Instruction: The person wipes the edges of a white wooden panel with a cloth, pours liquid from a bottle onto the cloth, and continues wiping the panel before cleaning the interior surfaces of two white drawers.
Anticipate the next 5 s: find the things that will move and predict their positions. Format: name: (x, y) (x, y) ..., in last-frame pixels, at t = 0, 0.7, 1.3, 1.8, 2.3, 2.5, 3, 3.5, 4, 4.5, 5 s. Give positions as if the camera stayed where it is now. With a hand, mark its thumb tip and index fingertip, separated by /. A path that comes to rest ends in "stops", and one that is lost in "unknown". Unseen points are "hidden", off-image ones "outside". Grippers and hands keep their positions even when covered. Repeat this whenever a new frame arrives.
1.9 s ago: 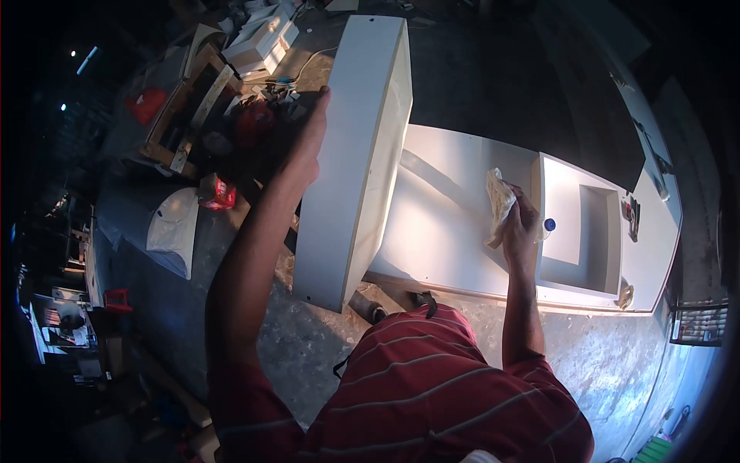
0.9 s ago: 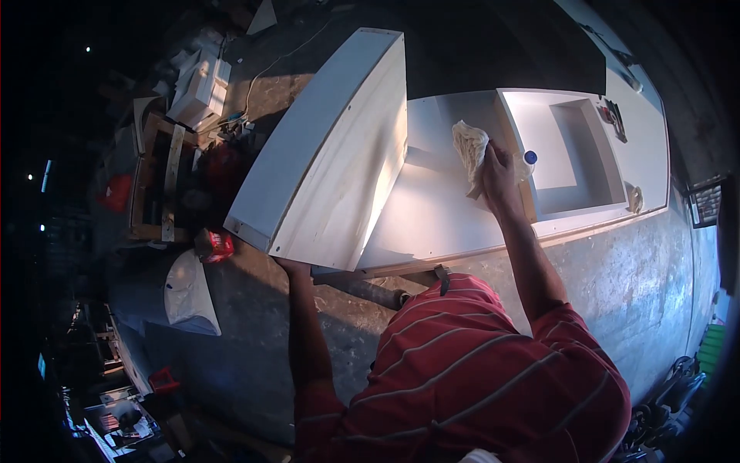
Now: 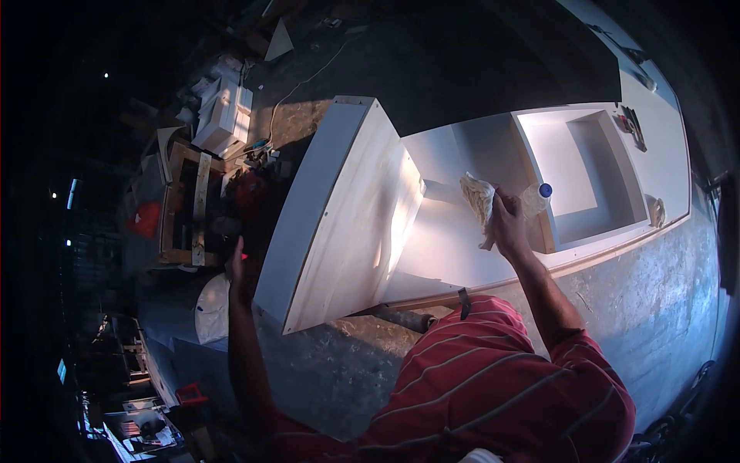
white drawer with plywood bottom: (345, 214) (355, 207) (347, 168) (370, 204) (372, 214) (362, 227) (381, 221) (367, 233) (371, 228) (319, 271) (315, 272)
white cloth rag: (479, 203) (489, 225) (480, 231) (482, 255) (475, 174) (420, 147) (272, 280) (283, 263) (267, 282) (279, 260) (294, 248)
left hand: (238, 233)/(270, 231) (354, 94)/(354, 116) (184, 186)/(211, 168) (229, 211)/(255, 198) (248, 247)/(271, 234) (256, 259)/(267, 248) (273, 256)/(283, 249) (264, 258)/(281, 242) (286, 249)/(299, 243) (281, 255)/(296, 253) (292, 258)/(293, 257)
right hand: (490, 188)/(477, 182) (501, 214)/(489, 210) (489, 217)/(475, 215) (489, 242)/(476, 239) (480, 168)/(470, 159) (420, 151)/(421, 146) (287, 288)/(279, 281) (294, 271)/(284, 264) (278, 284)/(274, 280) (277, 267)/(284, 263) (290, 249)/(300, 248)

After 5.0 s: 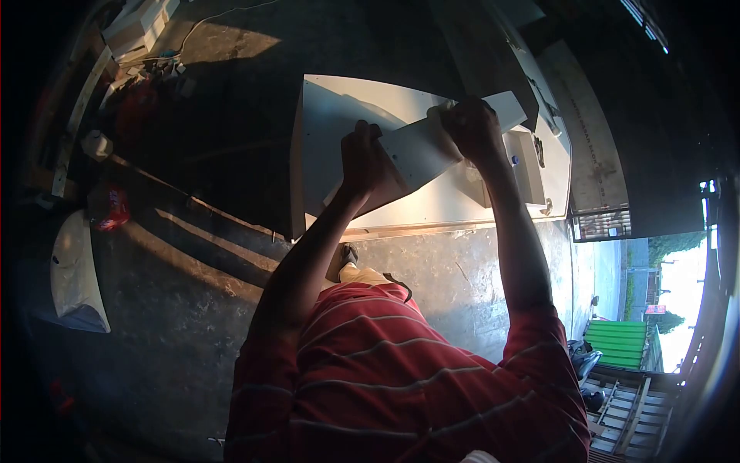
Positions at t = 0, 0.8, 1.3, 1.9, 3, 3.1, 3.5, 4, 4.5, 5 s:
white drawer with plywood bottom: (419, 153) (422, 155) (421, 154) (415, 157) (444, 145) (438, 147) (428, 151) (429, 147) (417, 151) (420, 147)
white cloth rag: (439, 116) (435, 117) (433, 116) (421, 120) (514, 106) (482, 112) (515, 94) (513, 105) (485, 105) (486, 99)
left hand: (375, 132)/(374, 132) (378, 133)/(376, 132) (377, 131)/(375, 132) (374, 132)/(374, 131) (334, 136)/(359, 156) (323, 142)/(353, 156) (304, 152)/(338, 153) (303, 147)/(342, 147) (292, 154)/(317, 149) (301, 151)/(316, 142)
right hand: (433, 115)/(446, 119) (436, 115)/(449, 121) (429, 120)/(441, 119) (431, 141)/(427, 129) (511, 114)/(509, 110) (486, 129)/(483, 121) (511, 107)/(509, 100) (513, 112)/(511, 109) (491, 115)/(491, 108) (493, 107)/(491, 100)

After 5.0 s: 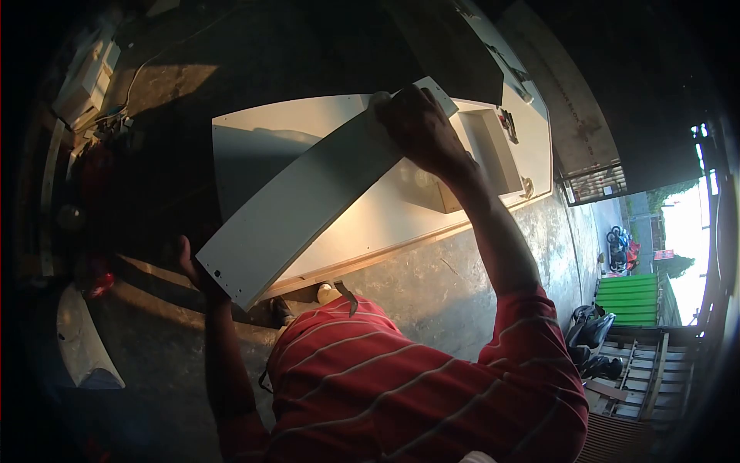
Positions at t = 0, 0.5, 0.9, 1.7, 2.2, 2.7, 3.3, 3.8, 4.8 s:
white drawer with plywood bottom: (318, 188) (317, 188) (318, 189) (320, 175) (299, 193) (329, 180) (286, 219) (282, 226) (272, 230)
white cloth rag: (379, 104) (446, 97) (393, 138) (387, 145) (408, 83) (220, 237) (266, 183) (245, 198) (249, 222)
left hand: (181, 245)/(198, 224) (185, 241)/(203, 223) (186, 252)/(195, 232) (197, 266)/(158, 260) (166, 268)/(165, 253) (191, 225)/(218, 223) (208, 213)/(235, 211) (222, 217)/(228, 217) (225, 222)/(224, 227)
right hand: (392, 113)/(388, 104) (441, 107)/(443, 108) (397, 156)/(393, 143) (397, 181)/(388, 148) (409, 97)/(412, 97) (245, 234)/(239, 220) (265, 193)/(282, 180) (244, 217)/(260, 199) (274, 219)/(251, 218)

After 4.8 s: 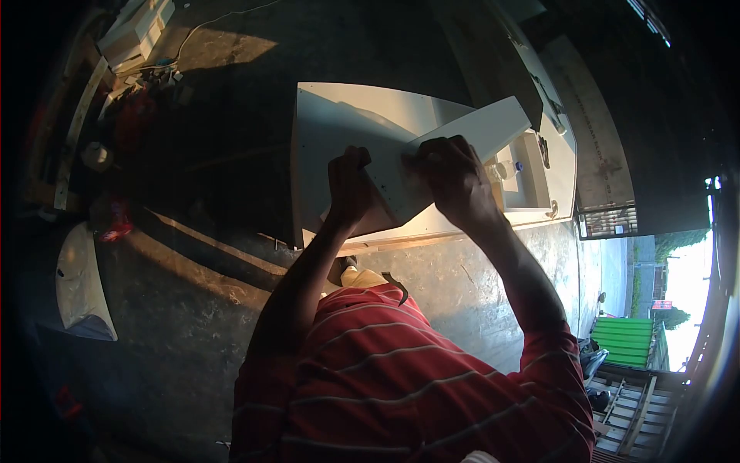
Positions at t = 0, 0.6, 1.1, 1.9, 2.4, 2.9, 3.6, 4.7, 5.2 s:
white drawer with plywood bottom: (410, 174) (410, 176) (410, 174) (420, 168) (435, 161) (406, 163) (392, 151) (397, 164) (441, 156)
white cloth rag: (410, 156) (416, 155) (420, 149) (448, 132) (496, 113) (497, 104) (515, 108) (493, 95) (364, 186)
left hand: (363, 158)/(362, 161) (360, 150)/(364, 162) (363, 158)/(366, 160) (364, 164)/(364, 161) (341, 148)/(356, 174) (303, 187)/(291, 169) (295, 185)/(275, 161) (325, 177)/(297, 160) (314, 145)/(345, 149)
right hand: (433, 160)/(418, 153) (430, 163)/(422, 152) (433, 158)/(426, 148) (447, 142)/(443, 131) (490, 121)/(489, 108) (504, 107)/(503, 99) (518, 110)/(518, 110) (496, 108)/(499, 99) (380, 195)/(374, 164)

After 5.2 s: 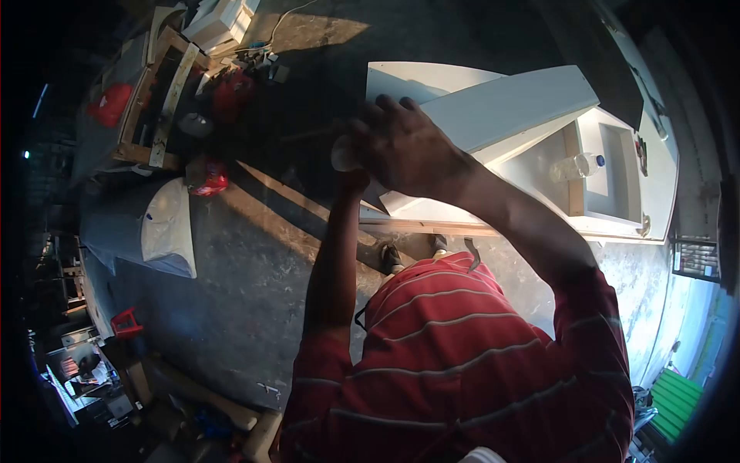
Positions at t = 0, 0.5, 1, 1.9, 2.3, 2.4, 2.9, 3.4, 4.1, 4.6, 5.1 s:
white drawer with plywood bottom: (474, 130) (477, 128) (449, 141) (453, 148) (452, 134) (446, 135) (456, 133) (504, 125) (475, 123) (479, 120) (485, 117)
white cloth rag: (343, 154) (373, 143) (542, 72) (493, 92) (605, 80) (620, 115) (586, 90) (540, 101) (521, 106) (527, 116) (532, 91)
left hand: (332, 119)/(365, 121) (367, 123)/(383, 123) (360, 129)/(379, 121) (347, 153)/(313, 135) (324, 153)/(301, 131) (305, 140)/(296, 123) (395, 57)/(383, 80) (504, 92)/(472, 90) (481, 93)/(437, 87) (492, 91)/(446, 86) (497, 93)/(452, 87)
right hand: (363, 163)/(355, 133) (392, 148)/(392, 129) (535, 83)/(537, 76) (508, 103)/(511, 91) (616, 92)/(613, 90) (631, 119)/(623, 116) (596, 86)/(585, 82) (549, 105)/(537, 109) (528, 116)/(520, 111) (535, 125)/(526, 121) (540, 98)/(527, 94)

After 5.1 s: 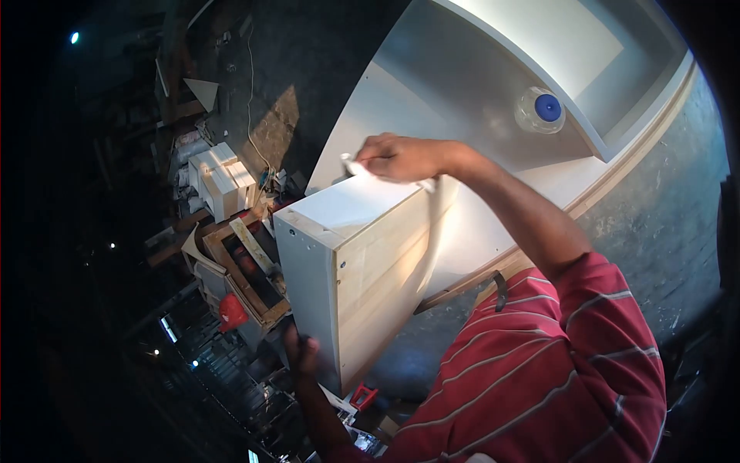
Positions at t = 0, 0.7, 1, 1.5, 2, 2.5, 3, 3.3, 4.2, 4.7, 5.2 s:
white drawer with plywood bottom: (358, 269) (367, 272) (360, 284) (271, 279) (271, 308) (275, 280) (299, 250) (324, 232) (391, 224) (405, 205) (397, 211)
white cloth rag: (356, 168) (448, 149) (491, 167) (531, 226) (509, 215) (534, 232) (553, 245) (559, 249) (512, 269) (425, 220) (413, 223)
left hand: (310, 341)/(309, 317) (310, 335)/(311, 307) (310, 332)/(309, 310) (242, 312)/(240, 294) (237, 346)/(239, 336) (244, 300)/(242, 287) (285, 267)/(270, 260) (317, 258)/(295, 255) (457, 269)/(437, 269) (472, 258)/(457, 255) (424, 276)/(413, 273)
right hand: (369, 165)/(362, 168) (445, 143)/(445, 145) (484, 162)/(485, 164) (528, 216)/(528, 211) (505, 194)/(500, 194) (530, 218)/(527, 219) (553, 229)/(548, 227) (558, 233)/(552, 230) (513, 262)/(498, 241) (411, 209)/(397, 193) (425, 213)/(406, 201)

